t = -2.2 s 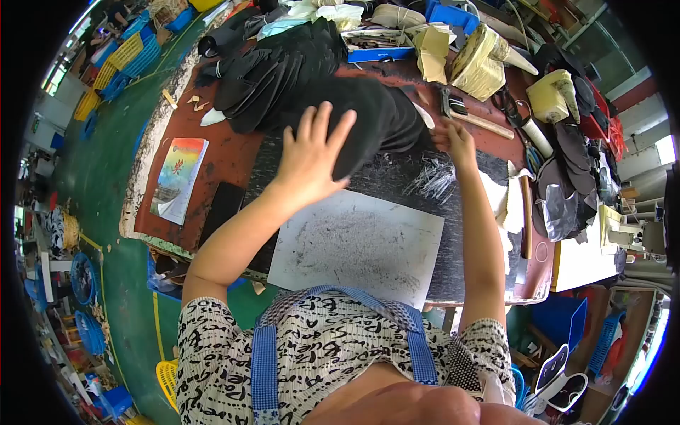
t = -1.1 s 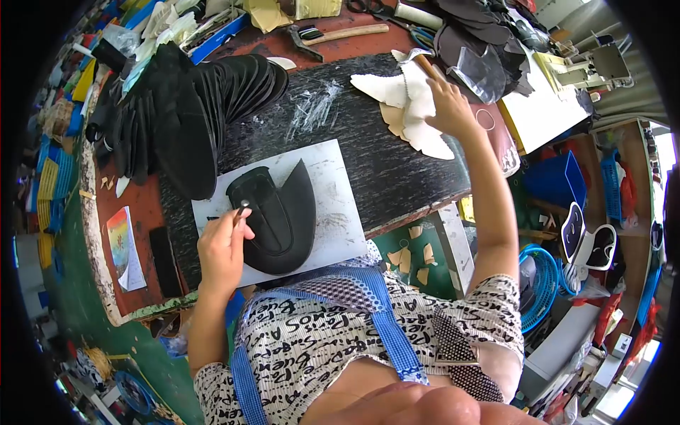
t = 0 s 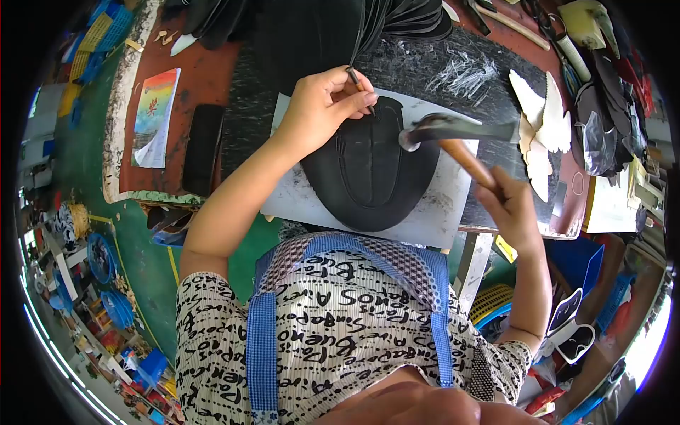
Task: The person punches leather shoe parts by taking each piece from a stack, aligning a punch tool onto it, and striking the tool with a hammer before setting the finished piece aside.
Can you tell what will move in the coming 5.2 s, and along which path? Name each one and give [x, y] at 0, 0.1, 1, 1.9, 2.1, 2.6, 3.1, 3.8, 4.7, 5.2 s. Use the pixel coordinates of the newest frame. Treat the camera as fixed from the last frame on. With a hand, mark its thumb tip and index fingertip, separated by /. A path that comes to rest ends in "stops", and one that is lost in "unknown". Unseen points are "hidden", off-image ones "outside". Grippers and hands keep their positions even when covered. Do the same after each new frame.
hammer with wooden handle: [459, 152] [453, 159] [501, 109] [444, 151] [564, 135] [439, 149] [553, 130] [592, 140] [431, 145] [435, 144]
thin metal punch: [360, 88] [360, 91] [352, 92] [273, 82] [295, 85] [345, 95] [368, 108] [452, 20] [340, 92] [341, 93]
black leather shoe upper: [371, 165] [371, 165] [371, 165] [410, 149] [510, 134] stops
black leather shoe upper: [308, 42] [308, 42] [308, 42] [291, 18] [353, 159] [349, 173] stops
left hand: [374, 95]/[371, 95] [373, 96]/[371, 97] [360, 96]/[366, 94] [267, 92]/[257, 96] [342, 235]/[350, 226] [354, 98]/[358, 100] [364, 116]/[363, 105] [443, 56]/[446, 54] [359, 103]/[355, 103] [354, 90]/[350, 94]
right hand: [473, 189]/[486, 192] [467, 189]/[480, 191] [486, 156]/[487, 173] [491, 164]/[490, 152] [576, 162]/[583, 162] [452, 181]/[471, 181] [464, 169]/[479, 176] [556, 171]/[544, 188] [451, 180]/[471, 183] [453, 178]/[472, 181]

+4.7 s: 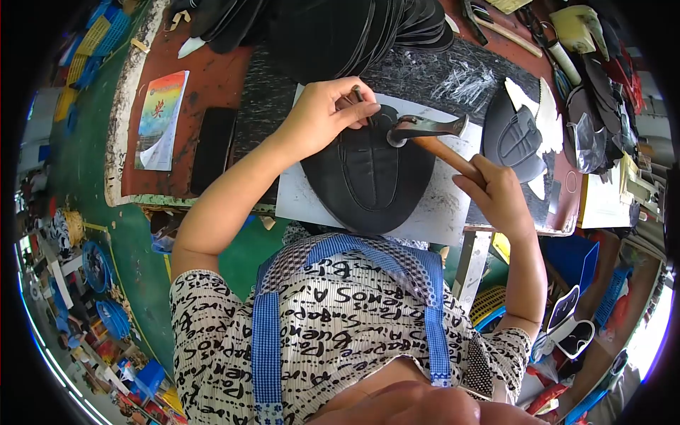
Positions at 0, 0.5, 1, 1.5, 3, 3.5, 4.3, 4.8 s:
hammer with wooden handle: [438, 148] [441, 147] [471, 120] [583, 155] [521, 125] [447, 148] [483, 112] [483, 118]
thin metal punch: [358, 98] [358, 99] [349, 98] [366, 108] [396, 229] [370, 96] [357, 92] [388, 108]
black leather shoe upper: [316, 37] [316, 37] [316, 37] [316, 37] [378, 158] [379, 167] stops
left hand: [375, 108]/[371, 109] [371, 96]/[366, 100] [363, 100]/[367, 104] [373, 120]/[370, 112] [377, 234]/[371, 219] [384, 103]/[387, 100] [366, 95]/[371, 95] [386, 116]/[383, 109]
right hand: [458, 180]/[476, 182] [460, 178]/[476, 180] [465, 158]/[474, 161] [500, 171]/[490, 178] [504, 167]/[505, 172] [462, 181]/[475, 186] [474, 155]/[481, 163] [466, 159]/[478, 167]

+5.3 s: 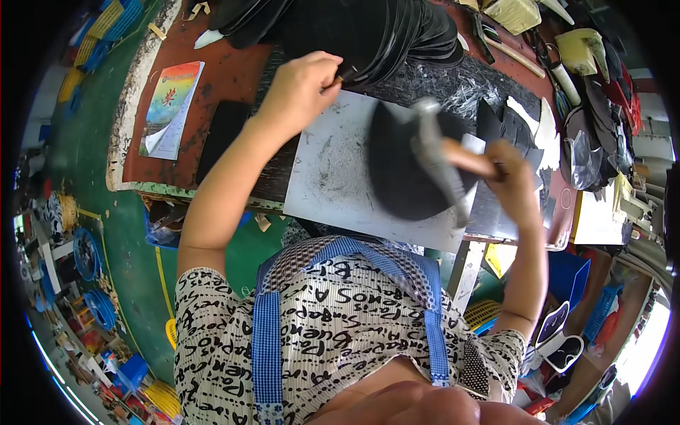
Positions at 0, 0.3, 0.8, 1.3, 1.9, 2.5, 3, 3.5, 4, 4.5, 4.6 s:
hammer with wooden handle: [455, 154] [554, 139] [434, 149] [571, 160] [525, 111] [385, 174] [542, 147] [521, 136] [434, 147] [564, 160] [435, 131]
thin metal punch: [377, 112] [367, 111] [349, 109] [372, 122] [351, 113] [350, 87] [347, 77] [388, 234] [352, 101] [370, 111] [367, 109]
black leather shoe upper: [412, 165] [503, 134] [503, 134] [503, 134] [503, 134] [503, 134] hidden hidden hidden hidden hidden
black leather shoe upper: [331, 37] [371, 135] [367, 179] [367, 179] [367, 179] [366, 179] [503, 144] stops
black leather shoe upper: hidden hidden [324, 45] [324, 45] [324, 45] [324, 45] [326, 39] [365, 162] [365, 172] stops
left hand: [337, 83]/[318, 82] [382, 206]/[373, 197] [361, 117]/[362, 116] [371, 130]/[371, 122] [356, 124]/[361, 117] [342, 90]/[324, 84] [341, 77]/[324, 78] [376, 234]/[370, 222] [363, 106]/[362, 108] [369, 120]/[367, 113] [371, 118]/[370, 112]
right hand: [488, 171]/[489, 159] [550, 164]/[556, 165] [452, 184]/[463, 184] [514, 189]/[496, 191] [490, 163]/[480, 170] [436, 162]/[433, 154] [538, 165]/[545, 159] [500, 173]/[502, 177] [448, 181]/[459, 184] [494, 184]/[489, 192] [443, 168]/[458, 171]

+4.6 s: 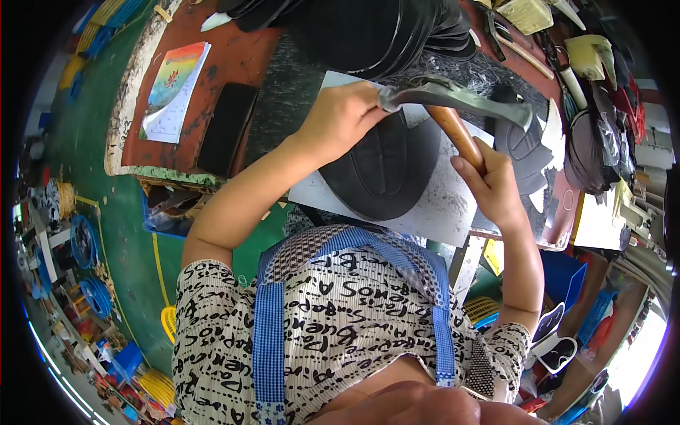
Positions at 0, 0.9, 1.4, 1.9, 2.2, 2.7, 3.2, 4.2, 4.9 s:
hammer with wooden handle: [450, 123] [431, 134] [513, 132] [450, 140] [443, 130] [454, 112] [562, 100] [498, 191] hidden
thin metal punch: [382, 97] [351, 77] [368, 31] [351, 86] [357, 90] [353, 88] [363, 93] hidden hidden
black leather shoe upper: [379, 161] [379, 161] [473, 138] [511, 133] [511, 133] [511, 133] [511, 133] hidden hidden
black leather shoe upper: [346, 27] [346, 27] [344, 4] [513, 133] stops
black leather shoe upper: hidden hidden hidden [355, 35] [355, 35] [355, 35] [355, 35] [409, 142] [356, 155]
left hand: [386, 106]/[385, 100] [366, 90]/[362, 94] [352, 39]/[351, 36] [364, 88]/[364, 88] [367, 93]/[368, 92] [366, 102]/[366, 98] [366, 104]/[369, 98] [415, 149]/[414, 146] unknown
right hand: [456, 161]/[471, 165] [445, 172]/[460, 168] [538, 157]/[536, 144] [460, 176]/[473, 180] [461, 168]/[474, 172] [461, 155]/[474, 161] [527, 152]/[511, 165] [484, 202]/[503, 188] [472, 267]/[495, 243]

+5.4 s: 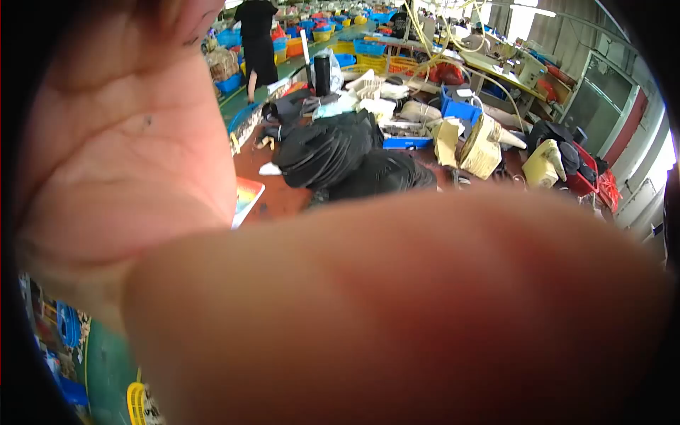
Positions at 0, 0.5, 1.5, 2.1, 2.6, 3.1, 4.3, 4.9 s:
hammer with wooden handle: hidden [375, 277] [379, 246] [365, 224] [362, 207] [344, 219] [410, 239] [393, 237]
thin metal punch: hidden [203, 179] [325, 232] [345, 234] [341, 235] hidden hidden [364, 232]
black leather shoe upper: [365, 198] [365, 198] [365, 198] [365, 198] [365, 198] [365, 198] [366, 269] [362, 273]
left hand: outside/[394, 417] [289, 267]/[251, 185] [328, 225]/[338, 237] [350, 242]/[352, 241] [345, 238]/[349, 239] [348, 250]/[349, 246] [370, 301]/[365, 296] [370, 236]/[370, 238]
right hand: [454, 324]/[462, 300] [503, 323]/[517, 301] [412, 288]/[413, 278] [414, 269]/[427, 272] [411, 255]/[422, 266] [392, 265]/[402, 259] [437, 286]/[446, 288] [429, 284]/[443, 286]

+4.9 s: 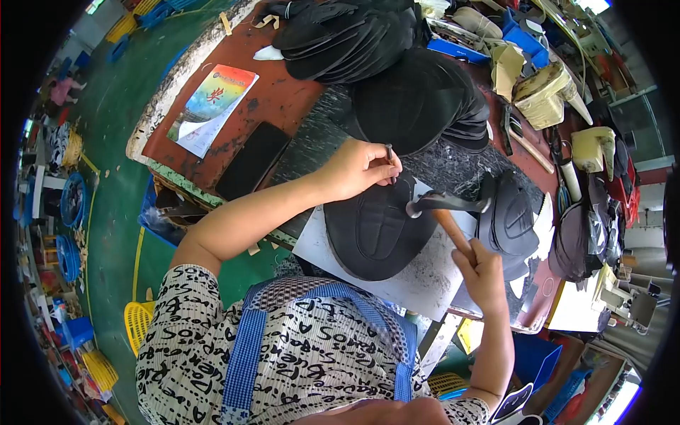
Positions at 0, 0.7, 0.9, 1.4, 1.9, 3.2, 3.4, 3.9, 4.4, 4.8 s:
hammer with wooden handle: [447, 221] [476, 201] [544, 211] [392, 230] [516, 236] [472, 207] [517, 206] [389, 237] [521, 230] [440, 215]
thin metal punch: [390, 164] [384, 158] [390, 162] hidden hidden [374, 167] [379, 169] [380, 166] stops
black leather shoe upper: [377, 226] [377, 226] [377, 226] [376, 227] [511, 218] [511, 218] [511, 218] [511, 218] hidden hidden
black leather shoe upper: [402, 106] [402, 106] [402, 106] [408, 95] [379, 219] [374, 232] [374, 232] [370, 232] [514, 221] [514, 221]
black leather shoe upper: hidden hidden hidden hidden [389, 110] [389, 110] [389, 110] [390, 102] [383, 221] [379, 229]
left hand: [397, 172]/[396, 173] [388, 164]/[390, 169] [389, 172]/[391, 169] [406, 154]/[396, 144] [393, 283]/[389, 272] [379, 174]/[383, 175] [381, 182]/[383, 177] [401, 156]/[394, 148] [372, 272]/[368, 258] [388, 172]/[390, 173]
right hand: [455, 253]/[470, 261] [467, 227]/[472, 243] [507, 240]/[492, 243] [434, 233]/[430, 222] [507, 252]/[514, 256] [462, 235]/[469, 249] [493, 239]/[481, 247] [425, 239]/[425, 228] [523, 251]/[532, 251] [446, 244]/[461, 249]

